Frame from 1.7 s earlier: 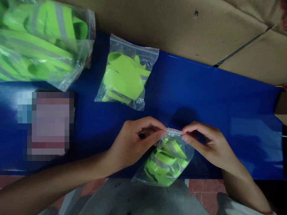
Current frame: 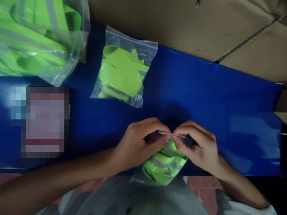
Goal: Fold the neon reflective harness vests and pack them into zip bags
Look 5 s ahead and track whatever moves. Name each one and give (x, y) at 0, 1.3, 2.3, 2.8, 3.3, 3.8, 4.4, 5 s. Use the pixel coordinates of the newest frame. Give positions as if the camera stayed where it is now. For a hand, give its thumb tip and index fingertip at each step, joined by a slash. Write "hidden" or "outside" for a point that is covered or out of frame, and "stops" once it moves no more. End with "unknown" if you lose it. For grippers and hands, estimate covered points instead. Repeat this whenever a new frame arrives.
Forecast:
clear zip bag: (161, 161) (161, 158) (160, 156) (160, 156) (160, 156) (160, 158) (160, 160) (160, 161)
neon reflective harness vest: (163, 163) (163, 160) (161, 158) (161, 158) (161, 159) (161, 160) (161, 162) (161, 164)
left hand: (168, 136)/(170, 137) (164, 132)/(165, 135) (166, 132)/(165, 134) (166, 130)/(165, 133) (167, 131)/(167, 135) (169, 133)/(169, 136) (170, 134)/(170, 138) (169, 136)/(171, 139)
right hand: (174, 138)/(174, 139) (181, 138)/(182, 135) (185, 129)/(184, 127) (187, 130)/(188, 131) (183, 132)/(183, 130) (180, 136)/(181, 134) (177, 138)/(177, 136) (174, 139)/(175, 139)

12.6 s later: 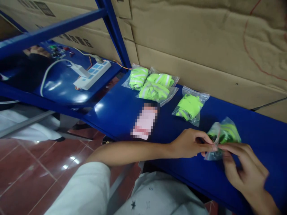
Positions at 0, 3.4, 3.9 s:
clear zip bag: (222, 139) (234, 148) (229, 145)
neon reflective harness vest: (225, 136) (227, 144) (223, 142)
left hand: (224, 151)/(214, 150) (223, 148)/(206, 130) (218, 147)/(206, 129)
right hand: (223, 156)/(221, 145) (247, 158)/(239, 143) (231, 155)/(229, 137)

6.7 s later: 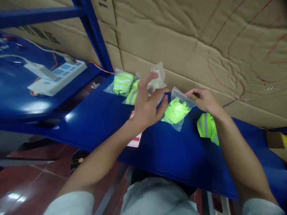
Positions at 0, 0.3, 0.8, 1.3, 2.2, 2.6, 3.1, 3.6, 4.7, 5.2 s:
clear zip bag: (156, 79) (169, 105) (165, 111) (172, 110) (180, 110) (173, 111) (172, 108) hidden (165, 91) (189, 129)
clear zip bag: (178, 109) (184, 121) (181, 124) (184, 124) (190, 129) (187, 131) (222, 133) (201, 124) (192, 118) (206, 141)
neon reflective harness vest: (176, 112) (183, 117) (182, 120) (185, 121) (189, 129) (187, 131) (207, 128) (197, 123) (202, 127) (191, 128)
left hand: (167, 99)/(168, 90) (183, 124)/(185, 123) (189, 137)/(183, 135) (187, 133)/(186, 133) (184, 136)/(188, 137) (187, 137)/(180, 137) (189, 130)/(183, 119) (181, 116)/(176, 121) (173, 103)/(168, 104) unknown
right hand: (186, 93)/(185, 97) (192, 123)/(189, 122) (188, 138)/(184, 134) (188, 136)/(186, 135) (202, 131)/(202, 132) (196, 133)/(198, 132) (234, 128)/(227, 129) (212, 129)/(209, 128) (210, 142)/(209, 135) (199, 136)/(197, 131)

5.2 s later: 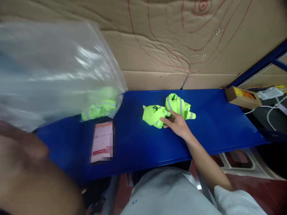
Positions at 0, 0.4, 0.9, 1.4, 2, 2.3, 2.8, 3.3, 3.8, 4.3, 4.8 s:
clear zip bag: (139, 120) (166, 133) (191, 145) (187, 150) (187, 150) (188, 151) (217, 130) (209, 107) (211, 111) stops
clear zip bag: (162, 124) (178, 133) (194, 142) (188, 149) (188, 149) (188, 150) (218, 130) (214, 106) (217, 107) stops
neon reflective harness vest: (155, 116) (157, 116) (157, 116) (157, 116) (157, 116) (157, 116) (157, 116) (157, 116) (158, 109) (165, 104) (165, 104)
zip bag with neon vest inside: (100, 110) (100, 110) (100, 110) (100, 110) (100, 110) (100, 110) (100, 110) (100, 110) (107, 100) (140, 115) (142, 114)
right hand: (161, 120)/(164, 116) (179, 151)/(175, 118) (206, 148)/(212, 141) (192, 163)/(190, 157) (182, 150)/(181, 135) (194, 149)/(193, 133) (222, 143)/(212, 133) (205, 113)/(213, 96) (150, 124)/(144, 119) (154, 118)/(157, 122) (152, 125)/(155, 126)

